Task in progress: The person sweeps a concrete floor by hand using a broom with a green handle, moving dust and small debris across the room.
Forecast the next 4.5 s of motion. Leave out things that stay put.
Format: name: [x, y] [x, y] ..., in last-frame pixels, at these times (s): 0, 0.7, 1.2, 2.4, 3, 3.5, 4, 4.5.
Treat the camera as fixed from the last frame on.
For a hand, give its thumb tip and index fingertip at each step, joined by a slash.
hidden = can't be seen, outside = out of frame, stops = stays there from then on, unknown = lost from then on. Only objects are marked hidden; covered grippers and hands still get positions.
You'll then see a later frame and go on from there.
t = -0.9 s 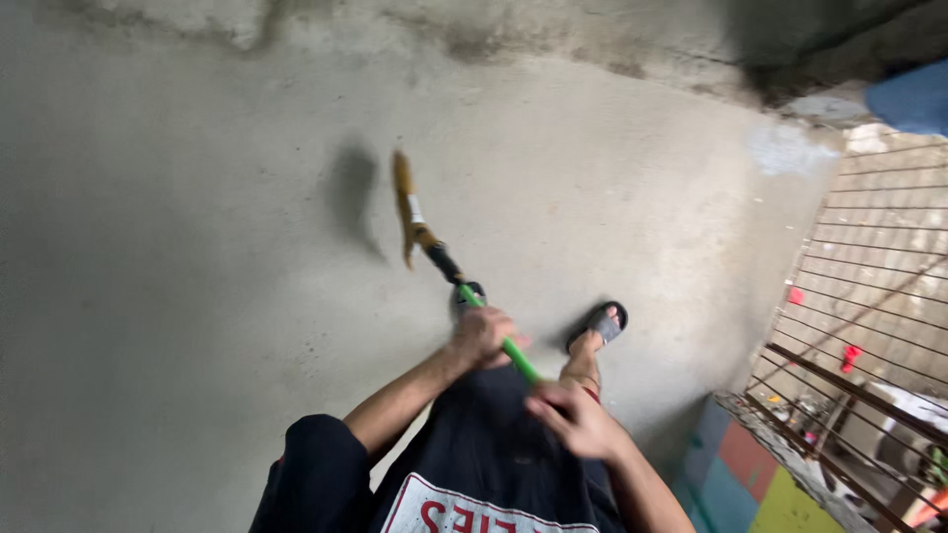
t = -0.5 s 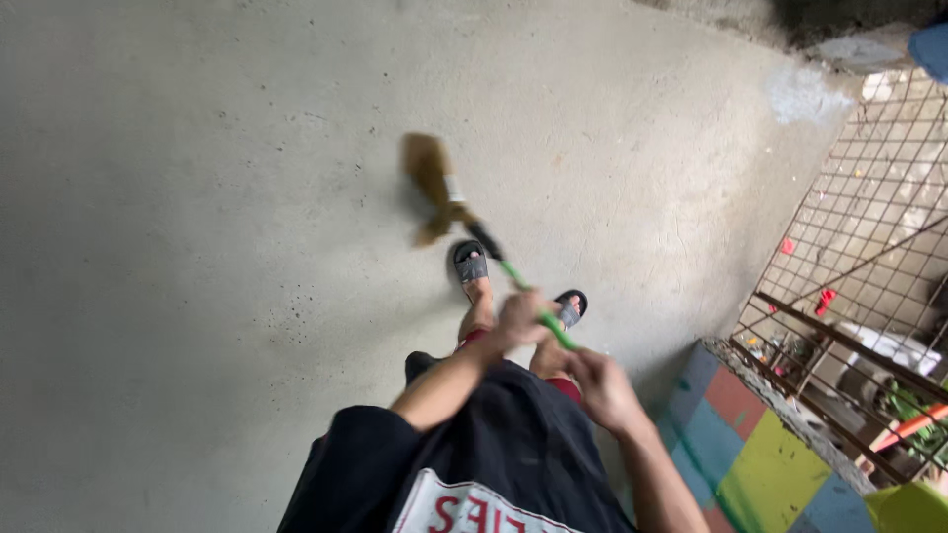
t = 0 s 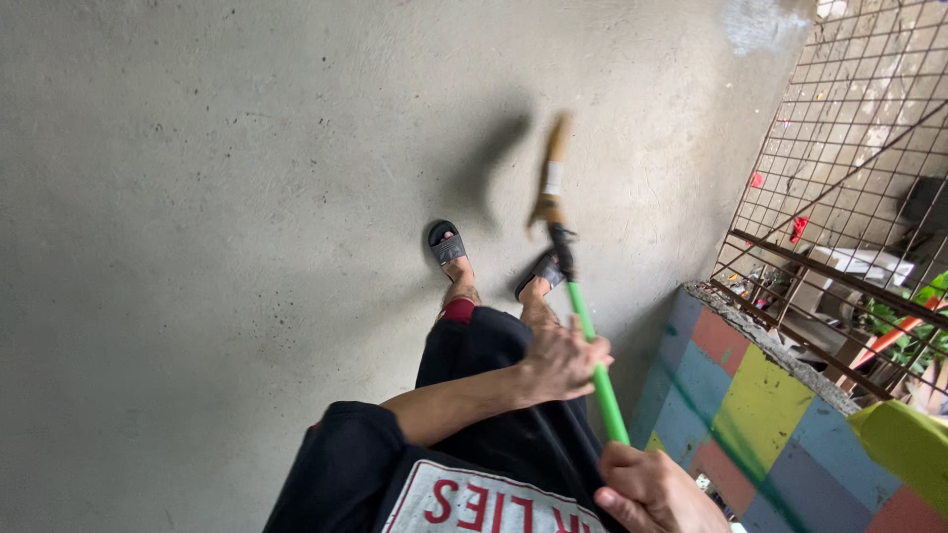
straw broom with green handle: [572, 286] [651, 233] [792, 256] [519, 40] outside outside outside outside
left hand: [612, 363]/[589, 353] [669, 296]/[662, 288] [776, 325]/[754, 312] [561, 134]/[554, 131] outside outside outside outside
right hand: [601, 491]/[627, 501] [730, 344]/[738, 361] [814, 403]/[835, 413] [519, 133]/[531, 163] outside outside outside outside

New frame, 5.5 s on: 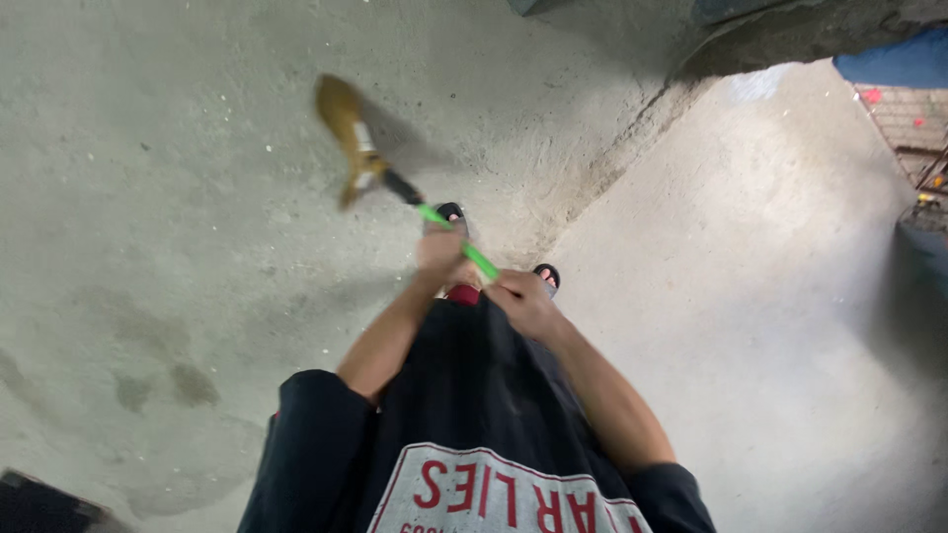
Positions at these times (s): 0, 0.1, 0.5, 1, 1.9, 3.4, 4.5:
straw broom with green handle: [427, 210] [504, 205] [623, 192] [655, 96] [697, 162] [615, 269] [603, 264]
left hand: [468, 236]/[458, 228] [538, 260]/[525, 243] [638, 274]/[630, 250] [662, 166]/[658, 158] [707, 239]/[683, 232] [627, 337]/[607, 327] [611, 309]/[599, 294]
right hand: [487, 288]/[494, 297] [543, 306]/[551, 322] [656, 363]/[665, 390] [709, 212]/[704, 230] [733, 267]/[732, 284] [584, 410]/[600, 436] [565, 364]/[581, 378]

